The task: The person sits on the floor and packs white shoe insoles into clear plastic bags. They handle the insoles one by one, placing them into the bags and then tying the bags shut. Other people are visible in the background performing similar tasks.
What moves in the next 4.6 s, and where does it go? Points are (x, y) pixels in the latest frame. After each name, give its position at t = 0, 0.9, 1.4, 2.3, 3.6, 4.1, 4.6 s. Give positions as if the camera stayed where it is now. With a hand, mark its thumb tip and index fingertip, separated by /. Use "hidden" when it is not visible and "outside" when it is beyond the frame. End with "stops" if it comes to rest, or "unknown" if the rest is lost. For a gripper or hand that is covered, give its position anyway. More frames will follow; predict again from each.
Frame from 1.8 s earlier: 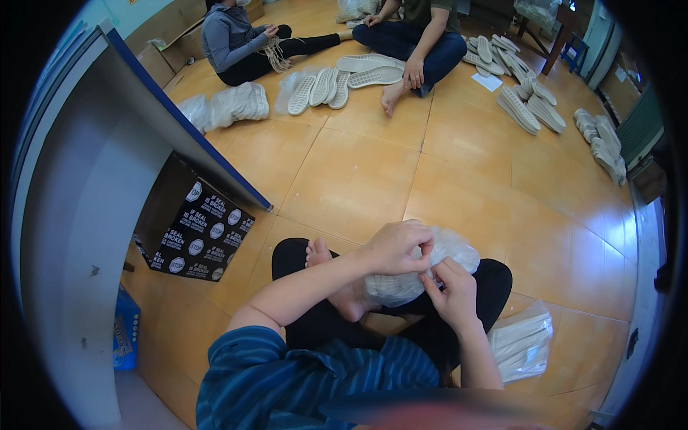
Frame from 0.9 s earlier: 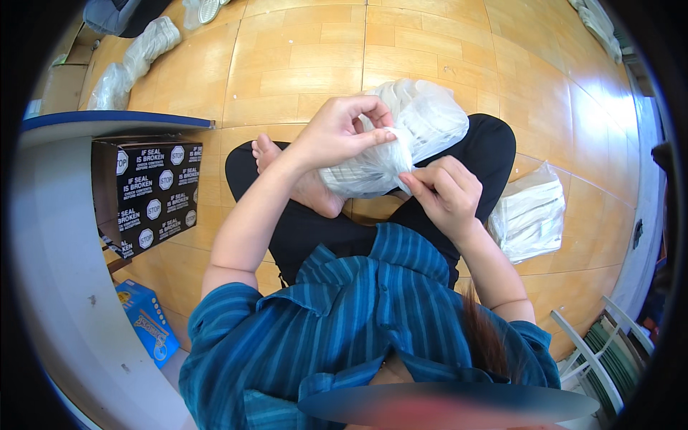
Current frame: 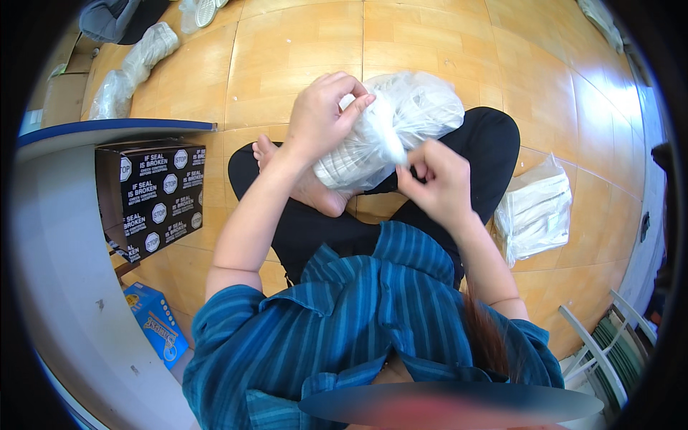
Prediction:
large clear plastic bag of white soles: (389, 129) (393, 131) (403, 133) (390, 115) (407, 173) (421, 179) (430, 162)
left hand: (369, 103)/(362, 102) (284, 124)/(274, 119) (318, 135)/(317, 126) (286, 64)/(285, 65) (546, 322)/(546, 308) (310, 104)/(314, 95) (316, 95)/(320, 104)
right hand: (405, 171)/(417, 171) (433, 158)/(443, 149) (486, 155)/(497, 157) (508, 164)/(519, 156) (358, 175)/(357, 158) (376, 173)/(362, 136) (445, 186)/(416, 131)

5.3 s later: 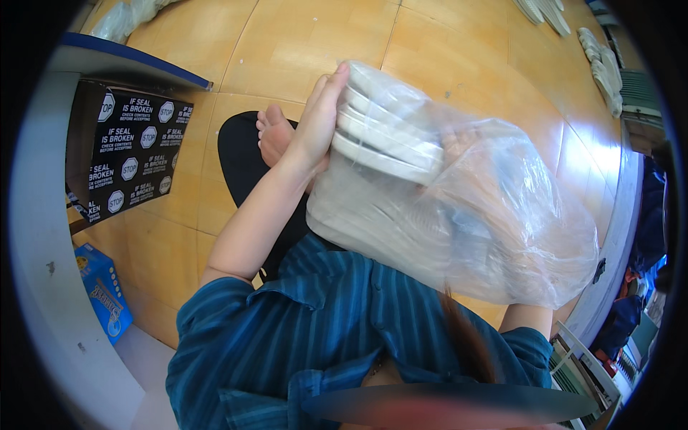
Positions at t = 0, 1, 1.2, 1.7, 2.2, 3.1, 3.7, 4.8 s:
large clear plastic bag of white soles: (441, 199) (462, 212) (465, 218) (464, 228) (463, 227) (473, 239) (448, 202) (444, 198)
left hand: (338, 68)/(358, 83) (415, 80)/(401, 84) (423, 83)/(408, 84) (456, 124)/(439, 132) (418, 102)/(401, 111) (542, 224)/(527, 209) (493, 123)/(483, 114) (415, 63)/(420, 51)
right hand: (405, 168)/(420, 96) (436, 231)/(435, 163) (472, 246)/(479, 184) (483, 240)/(496, 184) (475, 253)/(490, 192) (456, 253)/(469, 190) (444, 264)/(456, 198) (588, 150)/(573, 136)

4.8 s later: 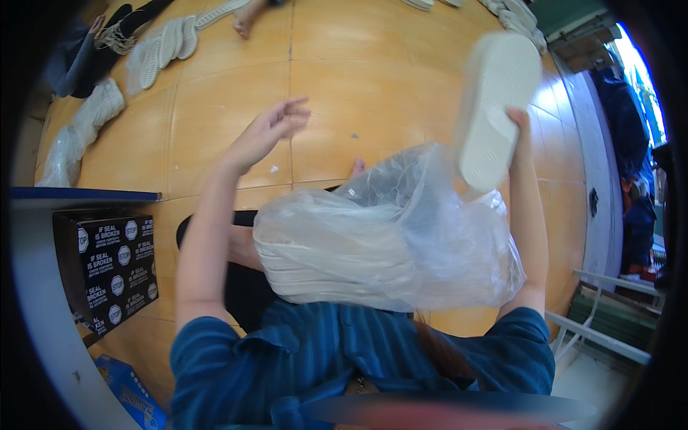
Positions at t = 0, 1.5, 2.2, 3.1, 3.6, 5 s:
small packed bag of white soles: (492, 210) (474, 232) (448, 315) (529, 49) (515, 47) (515, 47)
white shoe sole: (489, 107) (267, 137) (284, 138) (280, 150) (285, 141) (250, 115)
white shoe sole: hidden (331, 119) (326, 113) (339, 99) (310, 126) (310, 126)
white shoe sole: hidden (253, 151) (267, 150) (263, 160) (265, 151) hidden
left hand: (298, 123)/(306, 106) (235, 137)/(244, 147) (248, 147)/(255, 149) (243, 159)/(244, 164) (259, 155)/(259, 162) (220, 129)/(250, 105)
right hand: (508, 109)/(491, 103) (435, 274)/(451, 269) (455, 333)/(454, 331) (551, 89)/(554, 86) (328, 39)/(332, 31) (278, 129)/(280, 98)

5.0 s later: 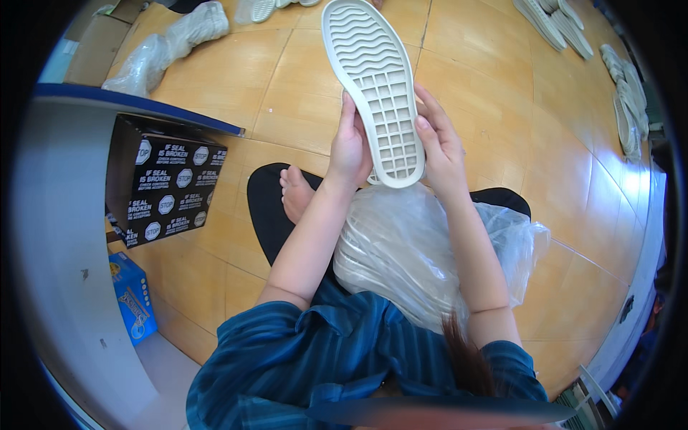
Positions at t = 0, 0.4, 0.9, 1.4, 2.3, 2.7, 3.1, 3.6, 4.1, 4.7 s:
white shoe sole: (376, 91) (352, 102) (344, 117) (358, 137) (341, 130) (364, 132) (359, 149) (329, 138) (328, 128) (368, 121)
left hand: (342, 95)/(380, 82) (301, 127)/(342, 102) (301, 140)/(340, 118) (322, 129)/(361, 115) (329, 126)/(342, 124) (325, 130)/(369, 140) (319, 132)/(358, 124) (319, 121)/(329, 114) (287, 130)/(321, 110) (325, 124)/(349, 110)
right hand: (408, 123)/(416, 89) (393, 174)/(395, 130) (383, 186)/(384, 141) (400, 161)/(390, 131) (433, 146)/(388, 144) (410, 158)/(394, 136) (401, 164)/(389, 145) (354, 211)/(366, 162) (364, 194)/(366, 165) (422, 144)/(398, 132)

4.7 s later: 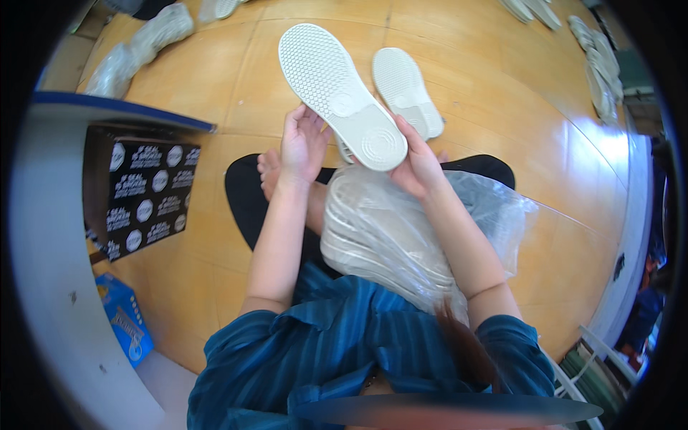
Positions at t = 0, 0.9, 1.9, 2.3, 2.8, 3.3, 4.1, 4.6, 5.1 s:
white shoe sole: (342, 97) (459, 88) stops
white shoe sole: (404, 91) (399, 95) (352, 91) (307, 88) (303, 96) (307, 101) (328, 126) (319, 104) (329, 95)
left hand: (298, 106)/(321, 91) (337, 126)/(342, 125) (309, 100)/(347, 91) (250, 92)/(312, 69) (254, 105)/(312, 84) (257, 101)/(313, 77) (284, 106)/(329, 94) (263, 102)/(324, 80) (285, 99)/(323, 80)
right hand: (399, 115)/(373, 107) (403, 129)/(430, 103) (372, 146)/(377, 119) (368, 153)/(362, 125) (361, 161)/(355, 135) (368, 159)/(360, 134) (380, 142)/(366, 126) (384, 141)/(370, 131) (376, 145)/(370, 130)

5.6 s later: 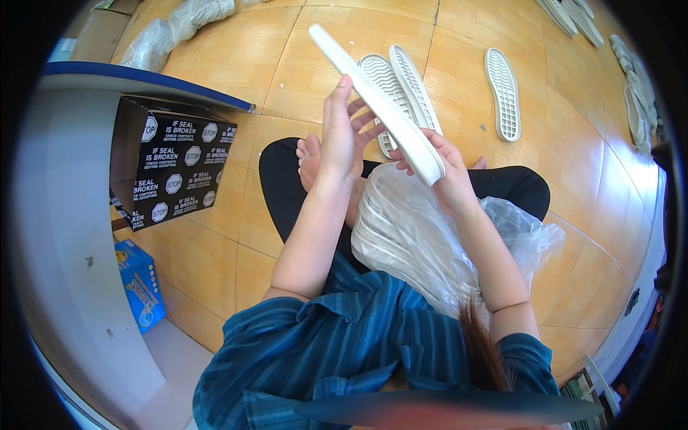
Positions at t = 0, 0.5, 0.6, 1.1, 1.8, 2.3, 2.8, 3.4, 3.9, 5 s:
white shoe sole: (378, 104) (392, 119) (392, 107) (368, 111) (374, 96) (399, 89) (525, 55) (511, 90) stops
white shoe sole: (415, 88) (415, 88) (415, 88) (415, 88) (415, 88) (415, 88) (415, 88) (427, 96) (385, 74) (348, 111)
left hand: (343, 81)/(356, 86) (352, 97)/(384, 101) (351, 94)/(379, 94) (339, 83)/(380, 95) (324, 89)/(363, 73) (354, 94)/(378, 81) (379, 112)/(383, 109) (378, 111)/(381, 109) (329, 84)/(376, 66) (314, 89)/(355, 68)
right hand: (424, 138)/(403, 132) (435, 132)/(419, 127) (420, 143)/(423, 116) (417, 145)/(404, 132) (404, 153)/(404, 137) (458, 125)/(429, 106) (511, 91)/(521, 78) (410, 126)/(422, 100) (406, 133)/(427, 91) (415, 131)/(399, 109)

